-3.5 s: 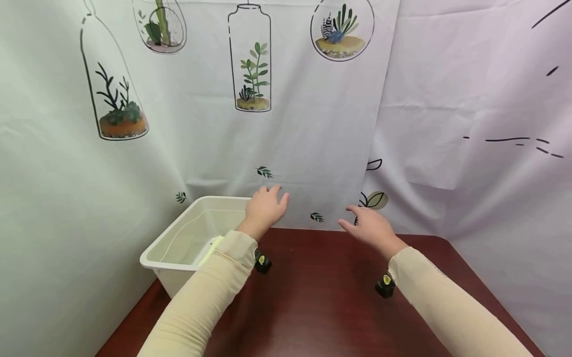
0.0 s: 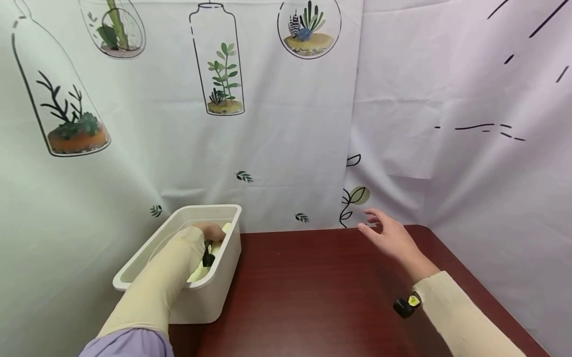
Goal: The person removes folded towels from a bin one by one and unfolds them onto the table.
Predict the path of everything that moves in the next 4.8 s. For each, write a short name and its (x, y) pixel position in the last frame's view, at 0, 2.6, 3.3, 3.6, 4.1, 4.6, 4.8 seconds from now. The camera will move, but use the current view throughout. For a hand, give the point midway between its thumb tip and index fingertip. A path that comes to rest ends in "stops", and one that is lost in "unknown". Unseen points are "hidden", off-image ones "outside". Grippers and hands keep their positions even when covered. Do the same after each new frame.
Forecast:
pale yellow towel: (213, 253) (242, 201) (250, 230) (250, 242) (281, 257) (296, 259) (296, 263)
left hand: (216, 244) (231, 182) (246, 207) (249, 217) (279, 236) (294, 244) (301, 242)

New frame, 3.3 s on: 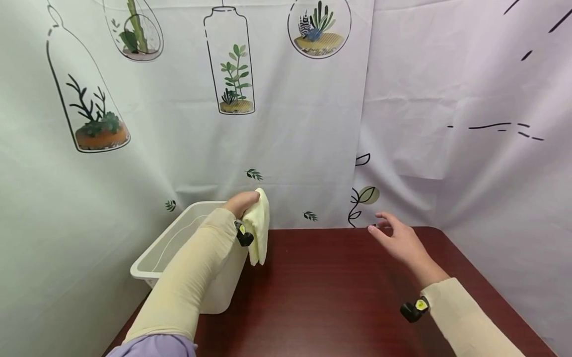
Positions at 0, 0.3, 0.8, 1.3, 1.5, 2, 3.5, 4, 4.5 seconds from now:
pale yellow towel: (257, 226) (258, 237) (288, 253) (302, 256) (303, 260) (298, 260) (304, 259) stops
left hand: (255, 204) (258, 213) (287, 233) (302, 241) (309, 240) (318, 257) (274, 240) (255, 246) (253, 249)
right hand: (371, 222) (369, 223) (372, 224) (369, 227) (367, 229) (363, 231) (341, 239) (317, 249) (286, 268)

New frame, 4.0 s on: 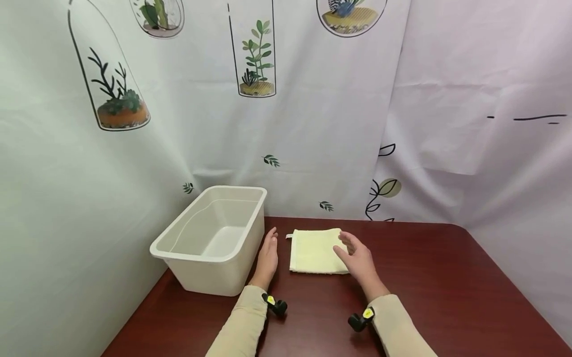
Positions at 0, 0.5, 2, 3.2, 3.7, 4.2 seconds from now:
pale yellow towel: (318, 251) (318, 251) (320, 248) (346, 245) (351, 249) (350, 252)
right hand: (334, 242) (301, 259) (308, 251) (368, 228) (390, 234) (409, 237)

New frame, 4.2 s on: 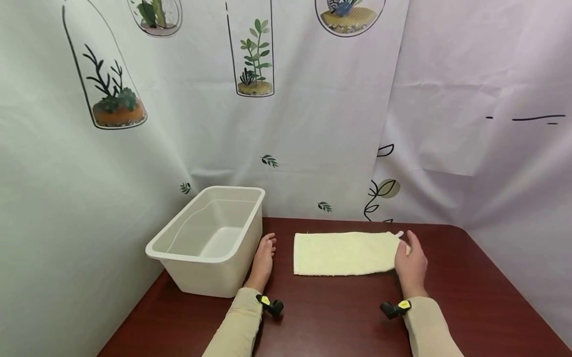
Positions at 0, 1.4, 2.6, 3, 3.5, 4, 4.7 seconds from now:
pale yellow towel: (349, 253) (343, 252) (343, 252) (343, 252) (339, 249) stops
left hand: (267, 240) (323, 257) (303, 258) (295, 250) (294, 242) (288, 238) (287, 238)
right hand: (408, 238) (356, 248) (374, 251) (387, 251) (388, 248) (391, 244) (388, 238)

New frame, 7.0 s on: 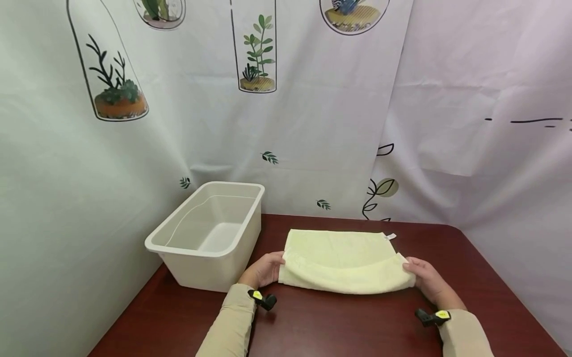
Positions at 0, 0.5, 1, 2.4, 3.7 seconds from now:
left hand: (288, 263) (289, 263) (286, 287) (308, 249) unknown
right hand: (404, 271) (392, 273) (413, 287) (363, 250) unknown

